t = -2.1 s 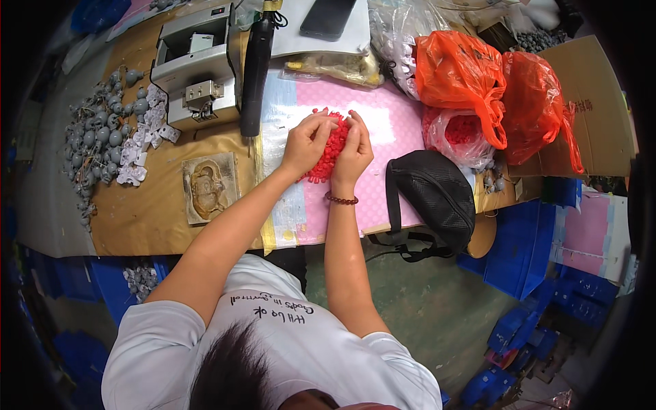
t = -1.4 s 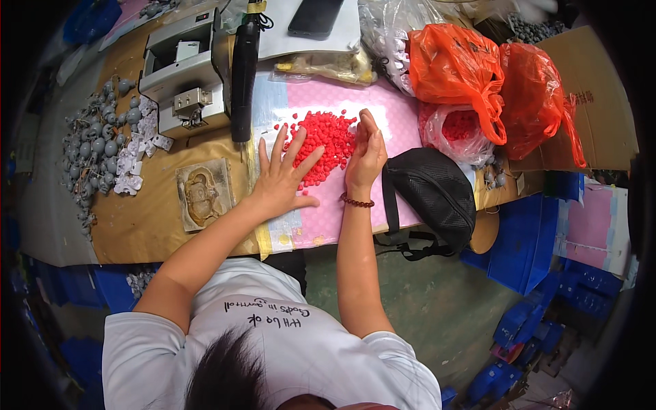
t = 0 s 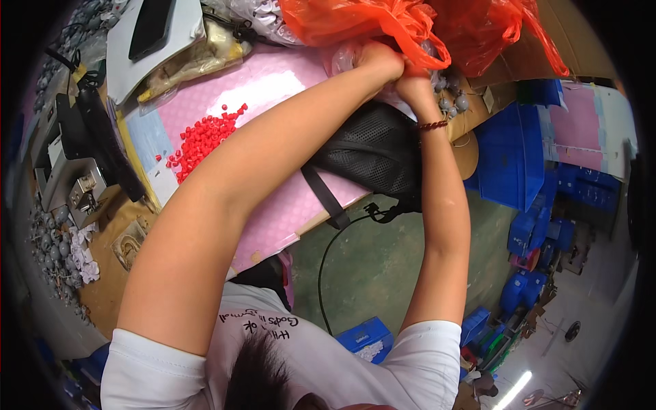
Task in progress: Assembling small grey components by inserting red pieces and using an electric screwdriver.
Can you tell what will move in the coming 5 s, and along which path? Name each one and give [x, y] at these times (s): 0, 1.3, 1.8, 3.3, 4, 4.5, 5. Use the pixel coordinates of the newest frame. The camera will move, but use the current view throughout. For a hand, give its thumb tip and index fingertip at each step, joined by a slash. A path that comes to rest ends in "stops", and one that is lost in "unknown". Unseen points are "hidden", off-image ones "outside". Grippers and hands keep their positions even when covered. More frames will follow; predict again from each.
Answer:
heap of small red pieces: [203, 141] [203, 141] [203, 141] [203, 141] [203, 141] [203, 141] [229, 166]
handful of small red pieces: hidden hidden [391, 55] [336, 94] [202, 131] [202, 139] hidden
left hand: [405, 72]/[390, 68] [386, 37]/[382, 48] [375, 34]/[384, 42] [316, 66]/[326, 69] [202, 121]/[208, 117] [201, 130]/[203, 120] [217, 131]/[223, 115]
right hand: [390, 75]/[392, 61] [385, 58]/[379, 48] [412, 48]/[402, 43] [374, 82]/[348, 74] [224, 111]/[218, 118] [211, 122]/[210, 120] [284, 70]/[284, 64]

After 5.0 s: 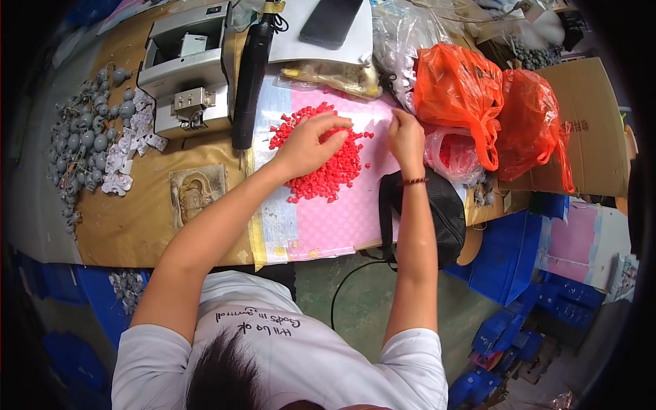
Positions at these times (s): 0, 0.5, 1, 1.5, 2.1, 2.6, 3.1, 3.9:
heap of small red pieces: [323, 169] [318, 154] stops
white plastic housing: hidden hidden hidden hidden [118, 180] [118, 180] [116, 178] [153, 207]
left hand: [343, 138]/[348, 128] [324, 108]/[334, 97] [335, 105]/[343, 95] [295, 136]/[308, 123] [124, 239]/[124, 229] [127, 217]/[126, 208] [131, 191]/[129, 178] [143, 223]/[143, 214]
right hand: [393, 119]/[392, 114] [395, 121]/[396, 116] [397, 109]/[397, 109] [377, 136]/[374, 129] [356, 103]/[348, 90] [359, 99]/[359, 97] [374, 101]/[370, 98] [380, 106]/[380, 103]

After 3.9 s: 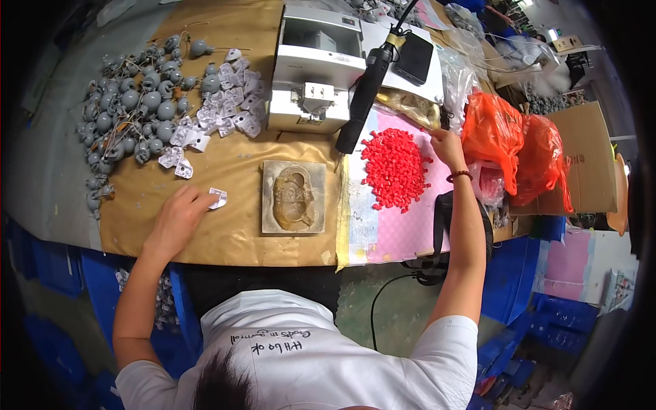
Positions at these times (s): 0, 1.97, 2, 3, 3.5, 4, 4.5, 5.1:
white plastic housing: [217, 198] [293, 191] stops
grey wired ball component: hidden [111, 72] [109, 72] [141, 40] [141, 48] [142, 58] [144, 72] [156, 120]
left hand: [205, 213]/[208, 202] [126, 83]/[129, 74] [120, 83]/[122, 75] [148, 41]/[144, 25] [139, 25]/[139, 2] [107, 42]/[106, 14] [146, 78]/[155, 40] [157, 131]/[164, 96]
right hand: [433, 137]/[431, 134] [307, 199]/[304, 184] [308, 198]/[307, 182] [345, 201]/[342, 192] [338, 206]/[334, 200] [335, 205]/[331, 199] [330, 204]/[325, 198] [317, 202]/[313, 197]

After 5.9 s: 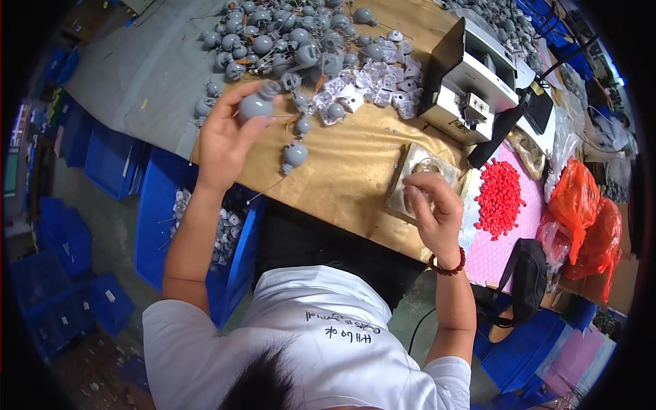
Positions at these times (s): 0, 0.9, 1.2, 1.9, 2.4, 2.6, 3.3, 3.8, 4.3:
grey wired ball component: [255, 108] [230, 137] [222, 132] [317, 172] [383, 225] [400, 251] [398, 190] [403, 183] [419, 180]
grey wired ball component: [295, 154] [329, 173] [428, 199] [442, 152] [334, 134] stops
left hand: [261, 121]/[258, 85] [238, 149]/[222, 120] [231, 134]/[216, 116] [313, 183]/[324, 159] [388, 261]/[403, 210] [400, 278]/[416, 249] [408, 212]/[412, 195] [406, 199]/[415, 187] [408, 199]/[427, 181]
right hand: [410, 189]/[409, 183] [315, 185]/[323, 156] [428, 207]/[427, 177] [453, 157]/[454, 122] [383, 246]/[404, 227] [432, 260]/[438, 211] [432, 204]/[434, 188] [435, 202]/[429, 181] [448, 207]/[436, 189]

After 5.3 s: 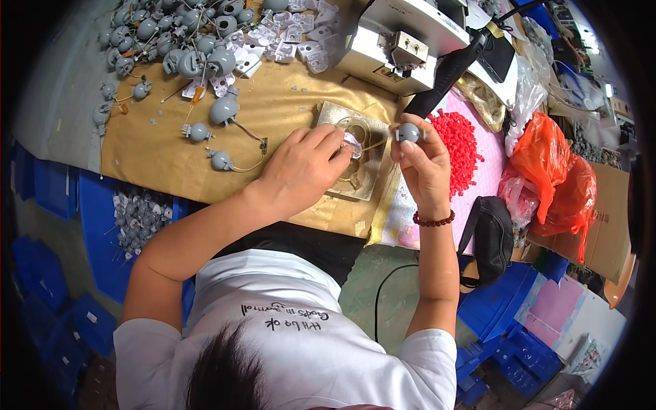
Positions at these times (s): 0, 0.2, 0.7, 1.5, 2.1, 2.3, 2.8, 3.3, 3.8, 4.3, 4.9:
black electric screwdriver: [443, 78] [443, 78] [443, 78] [451, 74] [498, 12] [495, 28] [516, 112] [504, 125] [487, 166] [484, 131] [443, 75]
grey wired ball component: [408, 133] [366, 142] [364, 140] [362, 134] [360, 134] [356, 138] [360, 136] [358, 139] [359, 137] [359, 134] [362, 145]
left hand: [328, 169]/[348, 148] [326, 168]/[344, 152] [328, 167]/[342, 152] [345, 154]/[354, 132] [346, 155]/[352, 133] [347, 153]/[354, 130] [345, 150]/[357, 128] [343, 149]/[351, 132] [342, 152]/[348, 135] [344, 151]/[351, 130] [347, 159]/[359, 140]
right hand: [396, 146]/[401, 120] [363, 152]/[369, 131] [360, 155]/[370, 129] [450, 64]/[451, 64] outside [435, 17]/outside [413, 99]/[467, 54] [400, 111]/[453, 65] [387, 140]/[429, 111] [393, 122]/[425, 102] [376, 135]/[383, 121]

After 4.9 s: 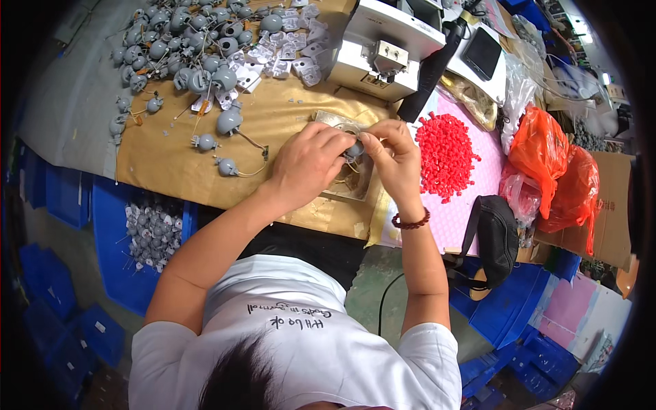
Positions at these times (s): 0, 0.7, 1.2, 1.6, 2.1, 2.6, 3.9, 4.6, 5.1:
white plastic housing: [348, 158] [156, 213] hidden hidden hidden hidden hidden hidden hidden
grey wired ball component: [354, 148] [166, 205] hidden hidden hidden hidden hidden hidden hidden
grey wired ball component: [229, 121] [229, 121] [229, 121] [229, 121] [229, 121] [229, 121] [313, 184] [324, 149] [336, 153]
white plastic housing: [201, 105] [201, 105] [200, 104] [183, 90] [349, 152] [343, 149] [343, 149] [341, 144] [345, 149]
left hand: [341, 162]/[350, 143] [163, 212]/[166, 190] [203, 109]/[194, 102] [188, 109]/[182, 93] [339, 162]/[346, 154] [224, 167]/[230, 151] [324, 198]/[321, 169] [323, 172]/[341, 148] [322, 172]/[343, 150]
right hand: [366, 138]/[372, 125] [393, 130]/[380, 130] [384, 178]/[384, 174] [423, 168]/[419, 161] [402, 154]/[400, 145] [348, 159]/[346, 151] [358, 163]/[347, 147] [367, 173]/[357, 159] [394, 162]/[397, 146]

